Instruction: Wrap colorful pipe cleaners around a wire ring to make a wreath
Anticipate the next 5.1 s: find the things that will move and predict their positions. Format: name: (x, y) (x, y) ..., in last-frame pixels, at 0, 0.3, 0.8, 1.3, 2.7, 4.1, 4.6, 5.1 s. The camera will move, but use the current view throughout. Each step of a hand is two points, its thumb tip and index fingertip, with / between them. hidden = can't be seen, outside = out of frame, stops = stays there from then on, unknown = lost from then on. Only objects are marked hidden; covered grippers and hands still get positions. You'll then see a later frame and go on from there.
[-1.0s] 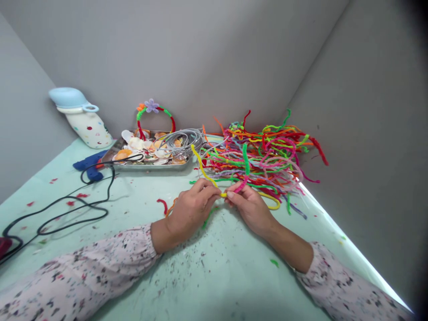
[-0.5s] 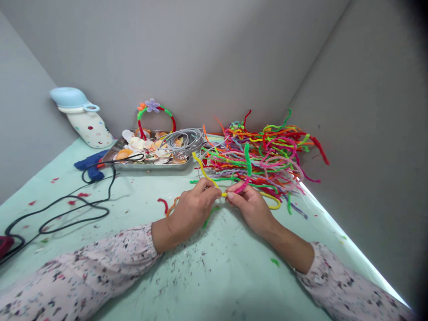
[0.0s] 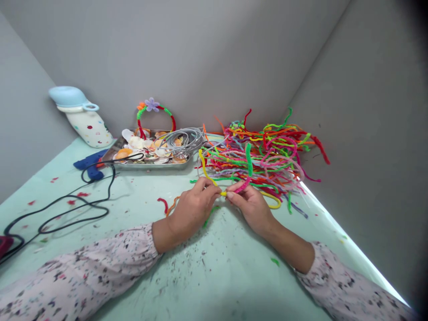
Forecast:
yellow pipe cleaner: (205, 174) (202, 174) (196, 188) (194, 187) (197, 219) (191, 210) (190, 195) (195, 186)
left hand: (216, 195)/(221, 192) (216, 195)/(219, 195) (215, 196)/(218, 197) (214, 197)/(218, 198) (220, 196)/(222, 187) (221, 196)/(222, 200) (221, 196)/(221, 198) (219, 194)/(219, 201)

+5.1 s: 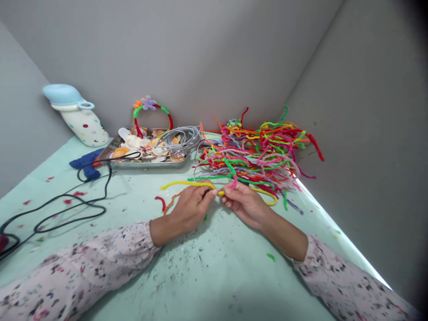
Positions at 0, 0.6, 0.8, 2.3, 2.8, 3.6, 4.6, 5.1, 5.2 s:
wire ring wrapped in green and pink: (235, 183) (233, 179) (234, 175) (233, 177) (233, 178) (237, 176) (240, 174) stops
yellow pipe cleaner: (191, 184) (189, 178) (190, 177) (194, 175) (195, 172) (199, 169) (203, 167) stops
left hand: (216, 191)/(216, 198) (215, 185)/(209, 197) (214, 185)/(211, 197) (215, 188)/(209, 198) (213, 188)/(206, 199) (215, 189)/(213, 195) (216, 190)/(221, 188) (215, 191)/(220, 191) (216, 191)/(220, 192)

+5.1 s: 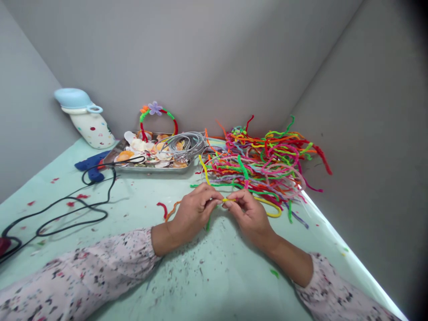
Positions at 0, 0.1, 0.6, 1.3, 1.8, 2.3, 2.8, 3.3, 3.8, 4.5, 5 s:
wire ring wrapped in green and pink: (246, 185) (246, 186) (247, 186) (247, 187) (238, 187) (242, 189) (245, 193) (252, 184) (246, 184) (238, 187) (237, 188)
yellow pipe cleaner: (207, 178) (208, 179) (208, 179) (210, 181) (204, 180) (204, 183) (195, 189) (201, 188) (205, 200) (200, 227) (199, 229)
right hand: (228, 202)/(228, 200) (228, 203)/(228, 200) (229, 203)/(229, 201) (229, 204)/(228, 203) (239, 194)/(243, 193) (232, 195)/(230, 201) (233, 200)/(230, 201) (240, 190)/(238, 192) (242, 188)/(242, 190) (235, 192)/(233, 194) (233, 193)/(230, 195)

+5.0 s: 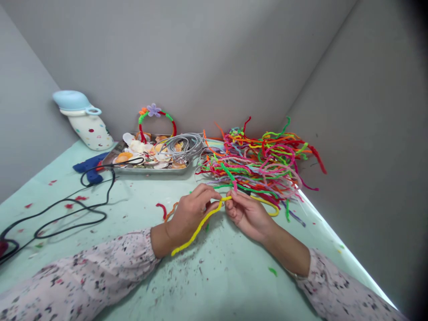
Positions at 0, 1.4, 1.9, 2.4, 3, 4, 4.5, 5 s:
yellow pipe cleaner: (199, 228) (193, 206) (203, 190) (203, 186) (207, 181) (211, 178) (209, 177) (204, 180)
left hand: (219, 203)/(222, 200) (219, 203)/(220, 206) (218, 202)/(215, 210) (218, 200)/(215, 209) (216, 201)/(214, 208) (218, 202)/(223, 199) stops

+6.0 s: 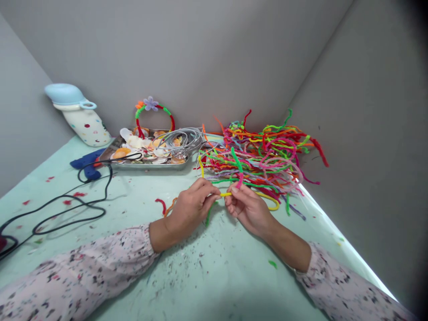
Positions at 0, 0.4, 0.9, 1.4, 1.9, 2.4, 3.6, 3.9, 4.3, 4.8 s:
yellow pipe cleaner: (203, 174) (204, 175) (199, 177) (199, 177) (198, 177) (213, 188) (201, 221) (197, 216) (193, 203) (199, 194)
left hand: (216, 196)/(221, 196) (217, 196)/(220, 198) (216, 196)/(220, 197) (217, 197)/(218, 198) (216, 197)/(220, 195) (220, 204)/(224, 200) (215, 197)/(220, 191) (216, 198)/(220, 193) stops
right hand: (232, 187)/(231, 192) (232, 189)/(230, 193) (233, 190)/(231, 193) (231, 191)/(229, 194) (231, 190)/(229, 192) (242, 184)/(240, 184) (232, 186)/(227, 192) (231, 187)/(226, 192) (230, 189)/(226, 193) (230, 192)/(227, 195)

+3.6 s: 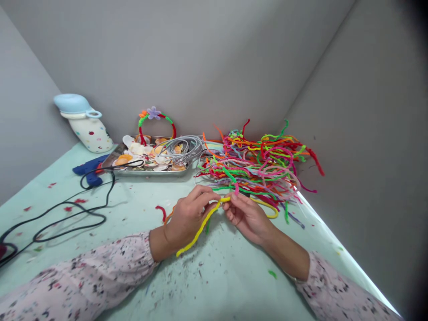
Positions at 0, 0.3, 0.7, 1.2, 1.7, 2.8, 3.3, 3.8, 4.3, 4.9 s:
yellow pipe cleaner: (201, 228) (197, 224) (194, 211) (200, 201) (204, 196) (209, 186) (210, 185) (210, 183) (216, 179) (217, 179)
left hand: (215, 205)/(220, 199) (216, 206)/(220, 200) (217, 204)/(220, 202) (219, 206)/(221, 208) (219, 205)/(221, 209) (217, 204)/(217, 211) (216, 202)/(214, 212) (216, 201)/(215, 210) (217, 204)/(222, 201) (217, 205)/(224, 202)

